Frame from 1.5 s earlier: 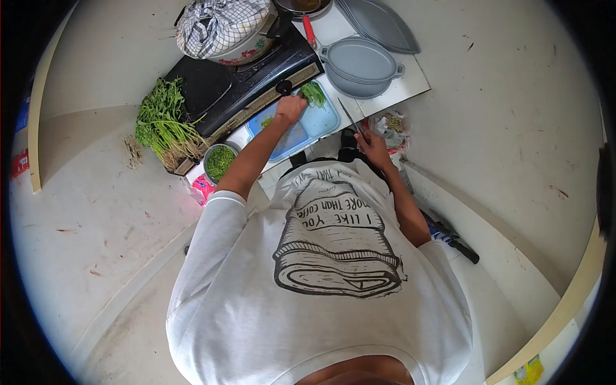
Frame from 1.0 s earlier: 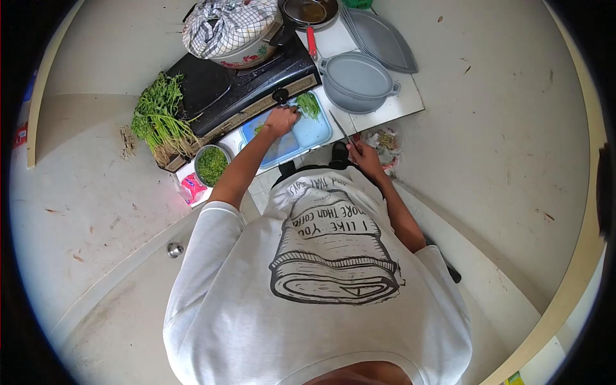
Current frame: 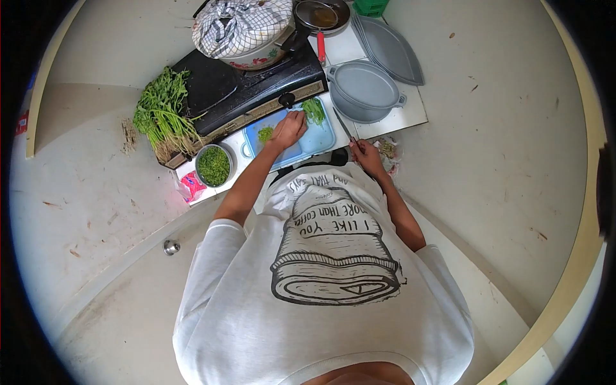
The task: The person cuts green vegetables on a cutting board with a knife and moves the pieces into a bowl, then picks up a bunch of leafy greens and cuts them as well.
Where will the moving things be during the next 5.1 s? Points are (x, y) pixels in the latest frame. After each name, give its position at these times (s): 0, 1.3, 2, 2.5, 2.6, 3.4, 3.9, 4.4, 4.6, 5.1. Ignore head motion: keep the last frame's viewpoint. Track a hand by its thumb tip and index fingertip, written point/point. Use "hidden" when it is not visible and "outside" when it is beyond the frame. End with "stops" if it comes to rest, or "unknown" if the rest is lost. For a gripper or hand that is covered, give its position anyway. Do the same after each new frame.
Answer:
kitchen knife with dark red handle: (346, 131) (276, 132) (268, 151) (280, 158) (279, 158) (280, 161) (285, 160) (281, 163) (275, 160) (282, 160)
thin green vegetable stem: (304, 115) (246, 144) (241, 150) (261, 153) (261, 152) (264, 156) stops
left hand: (303, 126)/(302, 124) (247, 146)/(248, 143) (242, 151)/(244, 149) (263, 158)/(263, 157) (264, 156)/(263, 154) (265, 163)/(266, 157) stops
right hand: (351, 145)/(353, 152) (288, 143)/(299, 144) (274, 161)/(284, 160) (289, 168)/(297, 167) (289, 167)/(297, 167) (287, 172)/(297, 169) (292, 172)/(302, 168) (287, 173)/(297, 169) (282, 170)/(293, 167) (290, 172)/(299, 166)

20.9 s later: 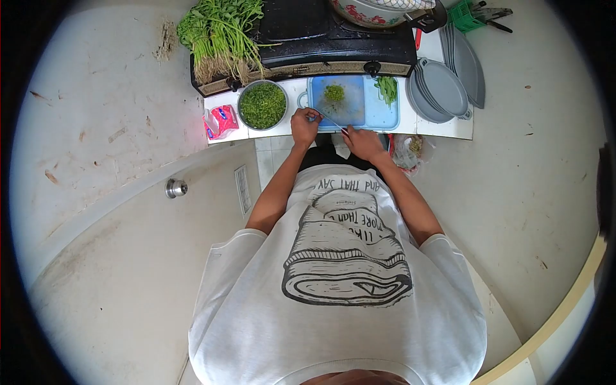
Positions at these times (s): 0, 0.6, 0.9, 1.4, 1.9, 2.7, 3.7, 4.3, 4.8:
kitchen knife with dark red handle: (338, 126) (342, 129) (342, 127) (341, 130) (341, 126) (339, 125) (350, 113) (356, 126) (350, 112)
left hand: (321, 117)/(317, 115) (322, 117)/(315, 114) (321, 117)/(315, 115) (320, 117)/(315, 115) (321, 117)/(314, 118) (320, 118)/(313, 118) (336, 129)/(349, 112) (322, 116)/(330, 95) (315, 120)/(312, 98)
right hand: (344, 137)/(351, 132) (349, 140)/(354, 135) (348, 138)/(355, 133) (349, 140)/(356, 136) (346, 137)/(354, 132) (345, 136)/(352, 131) (359, 129)/(364, 126) (369, 137)/(373, 130) (365, 118)/(366, 112)

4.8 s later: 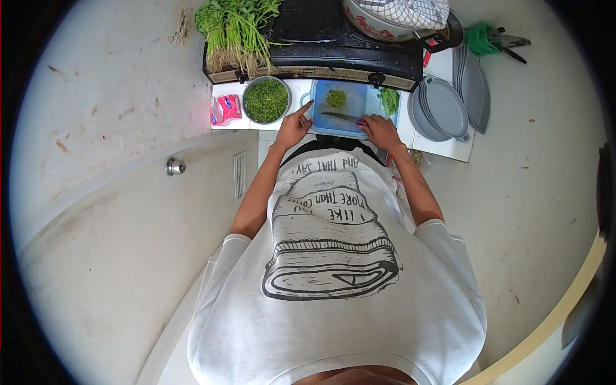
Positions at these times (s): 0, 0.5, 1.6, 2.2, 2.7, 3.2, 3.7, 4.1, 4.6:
kitchen knife with dark red handle: (348, 118) (346, 113) (340, 119) (370, 138) (394, 151) (404, 153) (404, 151) (409, 148) (414, 140)
left hand: (313, 122)/(312, 101) (316, 135)/(310, 113) (328, 132)/(338, 107) (351, 109)/(358, 99) (383, 116)/(394, 119) (389, 112)/(396, 115) (394, 116)/(400, 118) (403, 112)/(403, 109) (399, 107)/(399, 105)
right hand: (361, 127)/(364, 121) (358, 123)/(361, 120) (341, 129)/(332, 136) (367, 149)/(358, 154) (389, 161)/(381, 166) (400, 165)/(393, 168) (400, 164)/(394, 167) (403, 163)/(399, 166) (413, 150)/(416, 149)

